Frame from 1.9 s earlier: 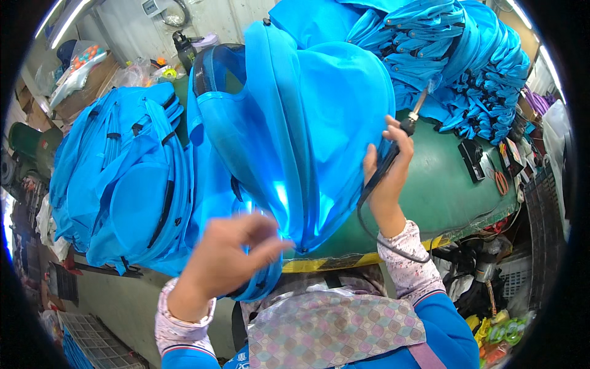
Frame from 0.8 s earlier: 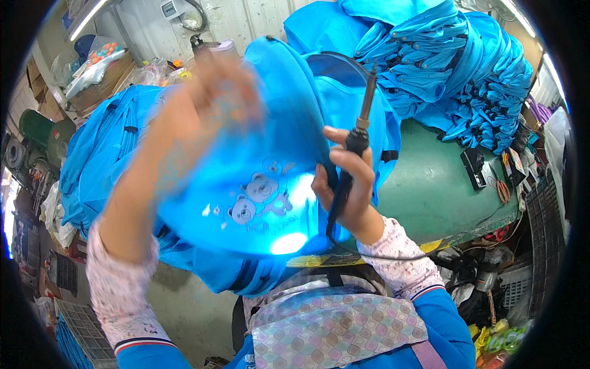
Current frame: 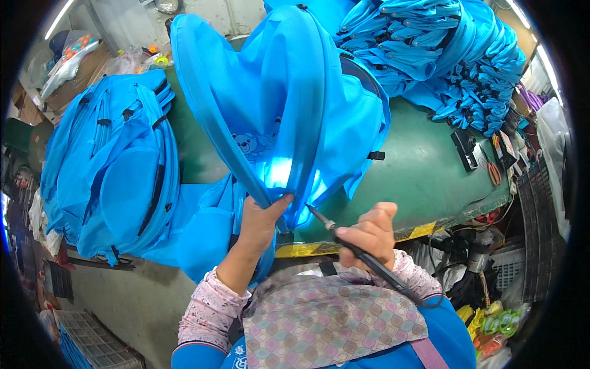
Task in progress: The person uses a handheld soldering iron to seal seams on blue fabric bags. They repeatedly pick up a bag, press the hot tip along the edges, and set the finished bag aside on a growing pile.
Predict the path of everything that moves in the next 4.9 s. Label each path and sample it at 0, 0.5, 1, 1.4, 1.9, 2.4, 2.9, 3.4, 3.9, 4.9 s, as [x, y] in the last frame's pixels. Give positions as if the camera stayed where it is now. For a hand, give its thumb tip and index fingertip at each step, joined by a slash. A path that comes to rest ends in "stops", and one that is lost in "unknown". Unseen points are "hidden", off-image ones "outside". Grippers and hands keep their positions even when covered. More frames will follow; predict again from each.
black soldering iron: [355, 247] [329, 246] [352, 173] [354, 178] [331, 247] [394, 161] [406, 107] [395, 132] [409, 131] [341, 113]
blue fabric bag with bear print: [281, 120] [280, 118] [282, 118] [303, 115] [311, 113] [303, 113] [305, 12] outside [348, 1] [348, 1]
blue fabric bag with bear print: [212, 226] [212, 226] [212, 226] [212, 226] [212, 226] [212, 226] [212, 226] [212, 226] [224, 218] [212, 141]
left hand: [293, 194]/[290, 190] [289, 193]/[286, 195] [289, 197]/[279, 195] [287, 206]/[276, 202] [298, 200]/[279, 198] [284, 197]/[267, 183] [290, 68]/[287, 29] [387, 5]/outside [243, 283]/[211, 258] [173, 85]/[168, 88]
right hand: [334, 245]/[338, 227] [313, 237]/[316, 228] [319, 192]/[325, 177] [324, 192]/[335, 175] [312, 237]/[312, 225] [379, 151]/[399, 137] [359, 122]/[398, 95] [371, 141]/[394, 124] [387, 134]/[404, 119] [298, 131]/[334, 99]

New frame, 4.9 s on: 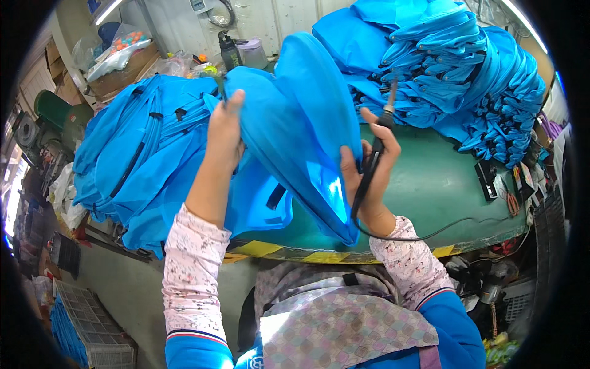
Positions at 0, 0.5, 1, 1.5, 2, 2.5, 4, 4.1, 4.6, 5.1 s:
black soldering iron: [381, 137] [409, 140] [396, 244] [378, 247] [376, 186] [380, 219] [437, 162] [456, 168] [394, 172] [393, 146]
blue fabric bag with bear print: [290, 143] [320, 133] [317, 132] [325, 131] [328, 135] [326, 138] [344, 146] [354, 142] [342, 130] [326, 134]
left hand: [238, 95]/[229, 96] [343, 212]/[338, 196] [341, 204]/[333, 192] [342, 205]/[338, 190] [325, 215]/[317, 200] [329, 207]/[322, 195] [269, 65]/[267, 42] [275, 55]/[281, 30] [262, 9]/outside [329, 212]/[328, 199]
right hand: [345, 149]/[377, 125] [373, 141]/[408, 122] [378, 235]/[386, 223] [363, 234]/[368, 224] [350, 203]/[360, 185] [362, 219]/[368, 205] [402, 168]/[433, 150] [416, 171]/[453, 157] [352, 199]/[386, 178] [356, 153]/[390, 138]

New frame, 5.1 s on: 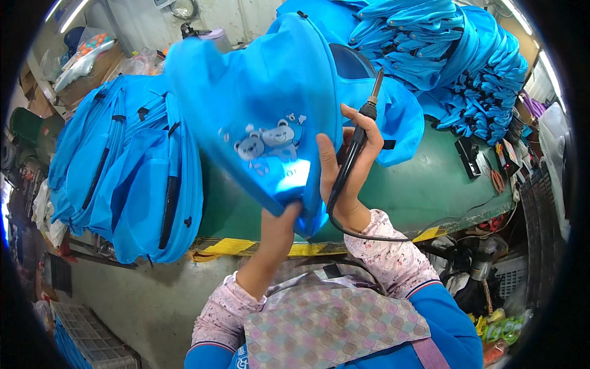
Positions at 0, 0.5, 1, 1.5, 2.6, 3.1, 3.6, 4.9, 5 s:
black soldering iron: [362, 126] [339, 243] [351, 210] [342, 215] [371, 118] [412, 135] [427, 144] [298, 146] [274, 144]
blue fabric bag with bear print: [286, 120] [299, 122] [299, 121] [316, 117] [310, 95] outside [361, 1] stops
blue fabric bag with bear print: [152, 194] [152, 194] [152, 194] [152, 194] [152, 194] [152, 194] [152, 194] [219, 127] [231, 136]
left hand: [300, 203]/[297, 189] [298, 192]/[292, 181] [295, 191]/[290, 185] [296, 195]/[286, 189] [310, 188]/[270, 158] [355, 2]/outside [406, 44]/[412, 19] [146, 52]/[162, 67] [164, 54]/[180, 66]
right hand: [321, 138]/[358, 118] [326, 236]/[326, 225] [328, 210]/[333, 194] [323, 211]/[324, 195] [337, 125]/[365, 103] [382, 138]/[404, 126] [409, 146]/[423, 137] [260, 185]/[280, 139] [235, 191]/[257, 140]

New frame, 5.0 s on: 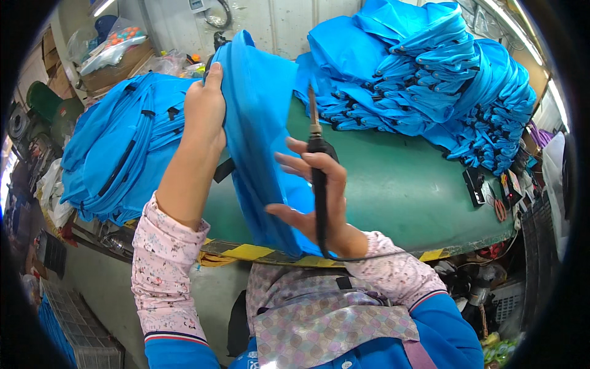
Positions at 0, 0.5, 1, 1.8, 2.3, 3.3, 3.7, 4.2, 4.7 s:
black soldering iron: [318, 159] [392, 121] [395, 162] [390, 233] [361, 249] [332, 193] [344, 188] [329, 192] [354, 239]
blue fabric bag with bear print: [263, 148] [288, 142] [277, 153] [292, 150] [290, 146] [295, 147] stops
left hand: [218, 60]/[228, 74] [259, 231]/[255, 216] [311, 270]/[300, 258] [328, 213]/[324, 199] [333, 209]/[330, 192] [307, 213]/[305, 198] [304, 214]/[296, 198] [310, 210]/[303, 188] [316, 207]/[307, 192]
right hand: [274, 196]/[307, 153] [350, 139]/[386, 107] [355, 167]/[386, 155] [366, 227]/[378, 214] [346, 237]/[350, 228] [317, 206]/[315, 195] [326, 201]/[328, 189] [315, 208]/[310, 193] [335, 231]/[340, 217]

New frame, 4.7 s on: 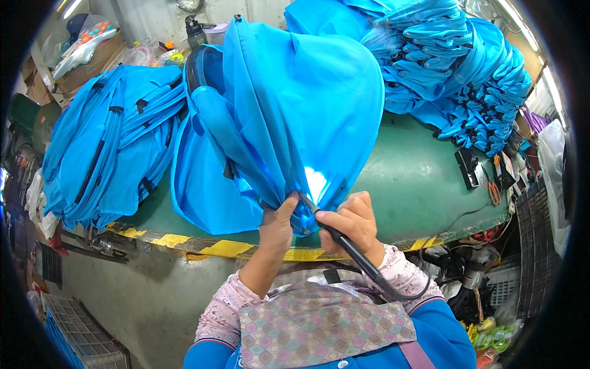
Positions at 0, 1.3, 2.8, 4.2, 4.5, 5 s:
black soldering iron: [336, 235] [403, 141] [340, 249] [333, 237] [338, 222] [390, 138]
blue fabric bag with bear print: [272, 129] [277, 133] [284, 117] [318, 111] [319, 110] [310, 107]
left hand: [295, 196]/[285, 180] [174, 94]/[178, 78] [299, 195]/[284, 169] [305, 191]/[297, 190] [307, 192]/[298, 189] [313, 191]/[292, 168]
right hand: [315, 226]/[318, 211] [369, 149]/[397, 135] [324, 240]/[325, 230] [318, 226]/[318, 215] [317, 212]/[316, 199] [365, 134]/[391, 117]

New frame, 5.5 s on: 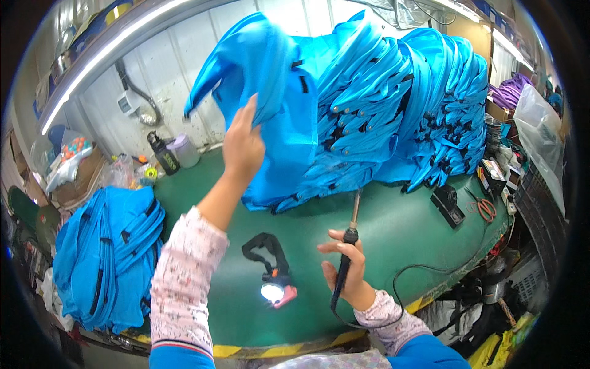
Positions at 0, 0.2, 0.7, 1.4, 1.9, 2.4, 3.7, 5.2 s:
black soldering iron: [348, 247] [364, 236] [380, 234] [339, 251] [323, 263] [312, 273] [315, 273] [290, 254]
blue fabric bag with bear print: [263, 97] [283, 65] [307, 85] stops
blue fabric bag: [92, 268] [92, 268] [92, 268] [93, 268] [97, 261] [98, 264] [78, 198] [229, 245]
left hand: [258, 125]/[256, 95] [321, 83]/[323, 65] [346, 130]/[344, 104] [91, 292]/[71, 270] [56, 237]/[57, 236] [108, 292]/[87, 263] [28, 139]/[40, 154] [264, 308]/[262, 294]
right hand: [322, 261]/[339, 245] [341, 248]/[358, 232] [364, 241]/[374, 224] [329, 262]/[334, 241] [314, 272]/[313, 257] [305, 284]/[301, 272] [297, 283]/[300, 269] [260, 269]/[277, 252]

